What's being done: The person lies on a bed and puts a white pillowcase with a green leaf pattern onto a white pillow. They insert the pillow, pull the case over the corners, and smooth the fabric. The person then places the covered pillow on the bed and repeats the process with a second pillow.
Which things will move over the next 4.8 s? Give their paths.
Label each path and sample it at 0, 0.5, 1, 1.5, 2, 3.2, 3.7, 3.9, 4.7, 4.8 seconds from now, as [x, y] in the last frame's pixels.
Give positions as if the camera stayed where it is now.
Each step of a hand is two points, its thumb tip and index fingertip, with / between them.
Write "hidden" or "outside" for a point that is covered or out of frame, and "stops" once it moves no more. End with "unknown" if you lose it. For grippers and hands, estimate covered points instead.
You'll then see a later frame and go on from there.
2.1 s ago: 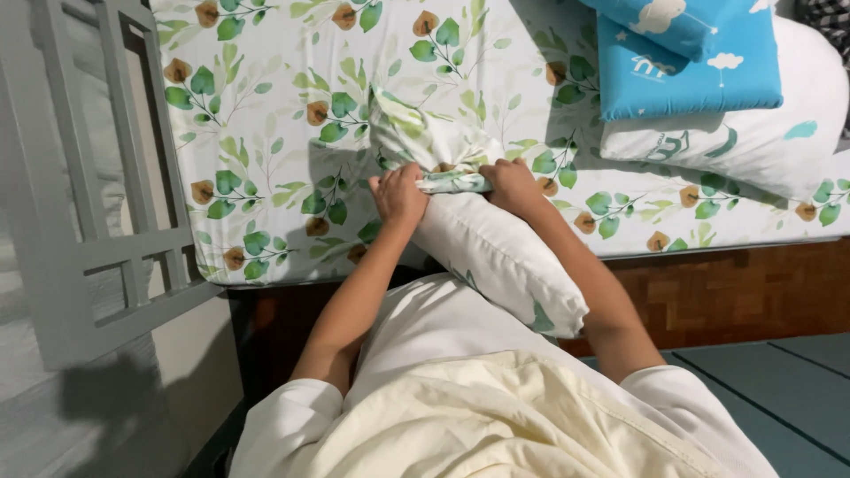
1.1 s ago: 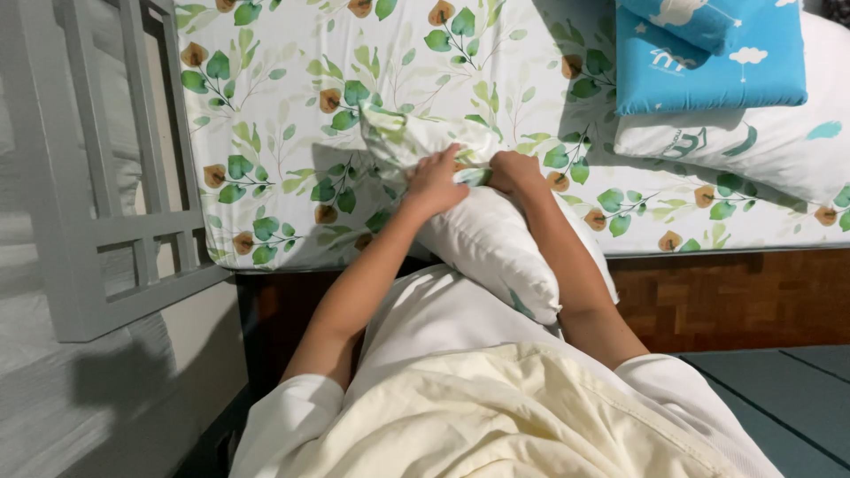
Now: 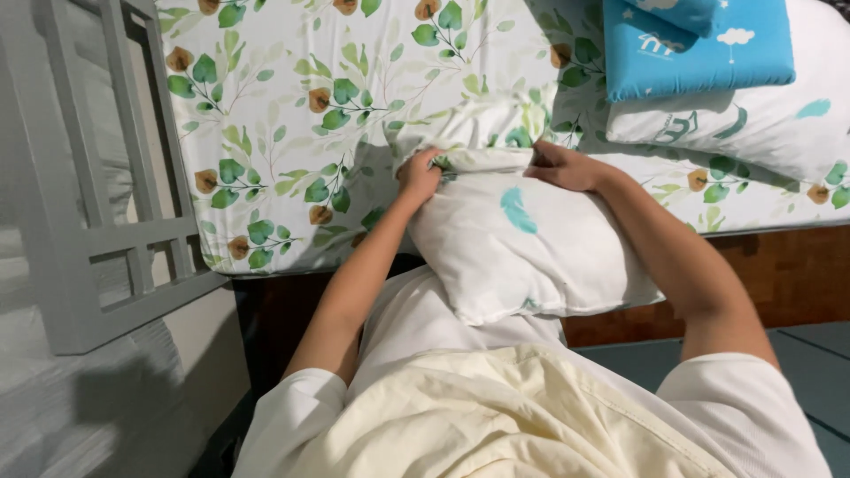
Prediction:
white pillow with teal print: [525, 239] [533, 236] [536, 232] [543, 219] [529, 182] [461, 214] [451, 202] [441, 208] [436, 224] [435, 225]
green leaf-patterned pillowcase: [475, 135] [456, 100] [436, 108] [462, 82] [497, 16] [463, 54] [451, 60] [453, 62] [450, 73] [455, 71]
left hand: [436, 165]/[445, 151] [479, 167]/[480, 126] [494, 184]/[479, 186] [482, 153]/[469, 132] [478, 106]/[467, 67] [480, 136]/[475, 126] [444, 142]/[437, 122] [432, 142]/[419, 101] [455, 173]/[443, 142] [453, 172]/[445, 126]
right hand: [527, 170]/[530, 162] [497, 174]/[488, 139] [540, 136]/[528, 102] [542, 117]/[563, 126] [527, 51]/[544, 67] [491, 123]/[491, 93] [482, 129]/[488, 121] [465, 138]/[472, 132] [465, 148]/[462, 132] [460, 156]/[459, 137]

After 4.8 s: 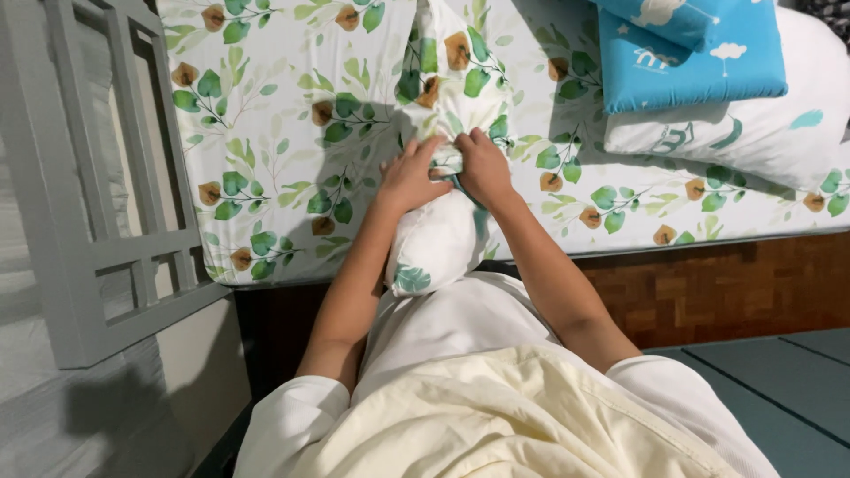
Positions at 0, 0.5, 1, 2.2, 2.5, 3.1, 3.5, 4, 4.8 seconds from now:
white pillow with teal print: [436, 236] [435, 228] [427, 207] [455, 240] [464, 233] [458, 228] [478, 237] [490, 235] [481, 243]
green leaf-patterned pillowcase: [454, 86] [430, 86] [459, 73] [432, 130] [417, 128] [431, 124] [457, 97] [455, 96] [489, 91]
left hand: [453, 184]/[445, 140] [429, 182]/[440, 171] [391, 149]/[386, 132] [450, 187]/[449, 177] [450, 189]/[435, 193] [426, 201]/[418, 174] [466, 183]/[461, 190] [470, 200]/[465, 209] [468, 193]/[451, 167]
right hand: [460, 168]/[459, 149] [475, 169]/[479, 148] [468, 129]/[477, 122] [466, 166]/[462, 168] [501, 151]/[492, 133] [499, 159]/[486, 145] [472, 174]/[479, 163] [513, 141]/[502, 128] [476, 167]/[468, 158]

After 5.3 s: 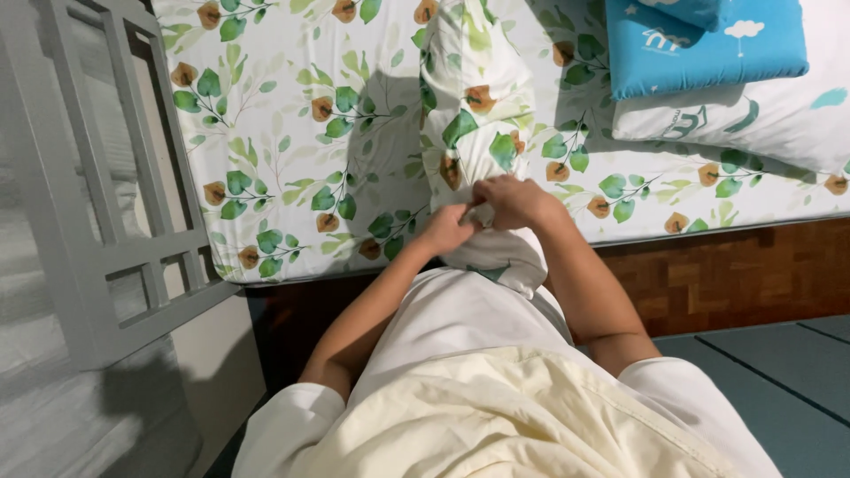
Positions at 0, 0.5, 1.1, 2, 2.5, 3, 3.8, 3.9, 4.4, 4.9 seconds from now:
white pillow with teal print: [498, 252] [493, 245] [484, 246] [443, 225] [456, 217] [459, 244] [484, 233] [486, 235] [497, 244] [515, 231]
green leaf-patterned pillowcase: [475, 106] [450, 108] [461, 101] [431, 111] [466, 82] [447, 127] [443, 134] [443, 128] [482, 106] [469, 108]
left hand: [476, 229]/[459, 227] [476, 215]/[469, 199] [470, 215]/[470, 184] [427, 207]/[414, 201] [418, 181]/[410, 169] [446, 199]/[441, 180] [458, 241]/[426, 239] [459, 238]/[436, 225] [456, 207]/[450, 200] [449, 212]/[451, 214]
right hand: [490, 221]/[474, 195] [486, 198]/[488, 187] [470, 206]/[484, 172] [472, 139]/[465, 125] [462, 129]/[456, 127] [461, 203]/[461, 188] [517, 176]/[509, 159] [507, 177]/[504, 157] [490, 208]/[481, 184] [537, 169]/[537, 161]

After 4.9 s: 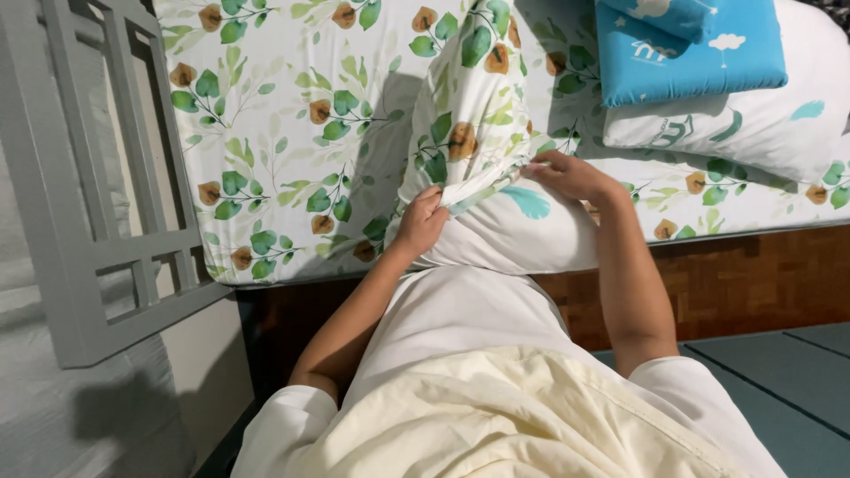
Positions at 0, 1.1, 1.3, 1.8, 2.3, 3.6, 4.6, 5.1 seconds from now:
white pillow with teal print: [511, 232] [462, 238] [464, 248] [467, 225] [409, 191] hidden hidden hidden
green leaf-patterned pillowcase: [467, 113] [444, 113] [443, 111] [467, 115] [440, 92] [439, 148] [440, 147] [461, 153]
left hand: [448, 213]/[449, 214] [448, 218]/[436, 205] [456, 232]/[443, 211] [473, 253]/[465, 179] [378, 138]/[383, 133] [443, 198]/[442, 195] [412, 249]/[410, 257] [468, 186]/[445, 186]
right hand: [532, 173]/[533, 166] [479, 186]/[477, 174] [472, 205]/[480, 193] [476, 235]/[471, 190] [433, 183]/[451, 152] [446, 245]/[435, 230] [471, 243]/[465, 235] [456, 265]/[461, 257]

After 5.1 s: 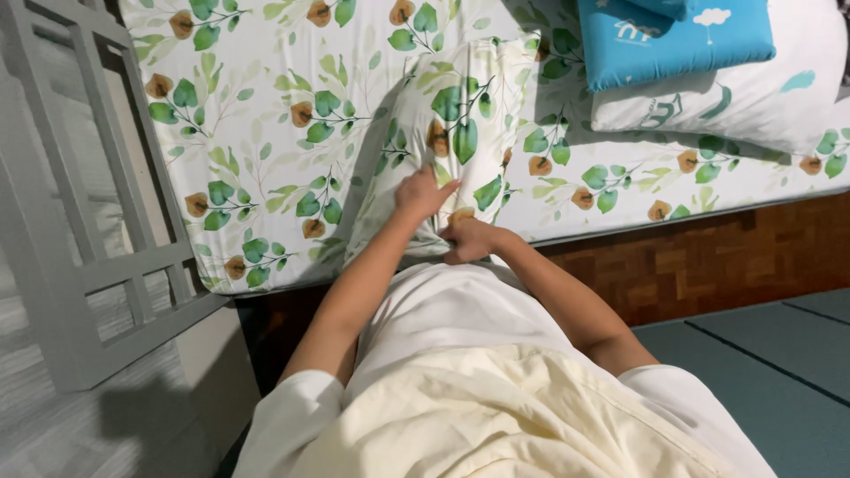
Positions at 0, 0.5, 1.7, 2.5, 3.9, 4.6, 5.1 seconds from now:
green leaf-patterned pillowcase: [445, 146] [443, 150] [389, 79] [439, 77] [507, 87] [457, 149] [446, 156]
left hand: [454, 180]/[431, 181] [439, 207]/[430, 217] [398, 84]/[377, 44] [349, 74]/[343, 90] [373, 139]/[345, 131] [397, 130]/[389, 122] [475, 176]/[473, 177]
right hand: [446, 262]/[451, 252] [479, 105]/[506, 102] [506, 114]/[512, 87] [592, 100]/[579, 91] [640, 59]/[678, 32] [574, 175]/[571, 172] [463, 74]/[484, 25]

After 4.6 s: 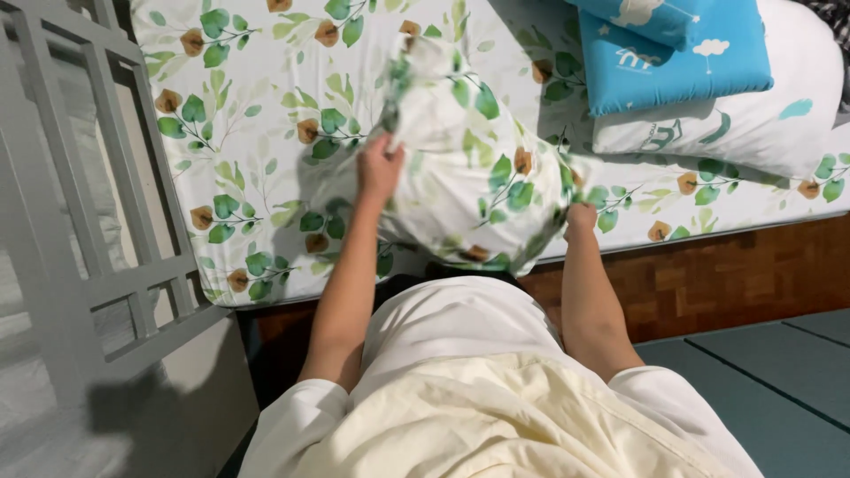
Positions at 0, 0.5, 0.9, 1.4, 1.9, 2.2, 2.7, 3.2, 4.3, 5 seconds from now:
white pillow with teal print: hidden hidden hidden [465, 178] [419, 72] [396, 133] [437, 191] [454, 151] hidden hidden
green leaf-patterned pillowcase: [465, 166] [454, 174] [466, 181] [488, 166] [466, 56] [443, 82] [454, 100] [461, 97] [455, 144] [446, 93]
left hand: [406, 147]/[399, 139] [483, 194]/[481, 195] [397, 178]/[373, 175] [392, 198]/[402, 198] [315, 67]/[299, 53] [337, 98]/[312, 87] [411, 197]/[390, 190] [407, 173]/[394, 154] [527, 308]/[536, 300] [465, 149]/[457, 128]
right hand: [580, 193]/[577, 190] [473, 94]/[496, 48] [527, 118]/[542, 103] [566, 78]/[576, 79] [644, 2]/[664, 15] [583, 60]/[593, 63] [601, 81]/[600, 74] [611, 92]/[628, 86] [489, 187]/[485, 174] [450, 103]/[456, 76]

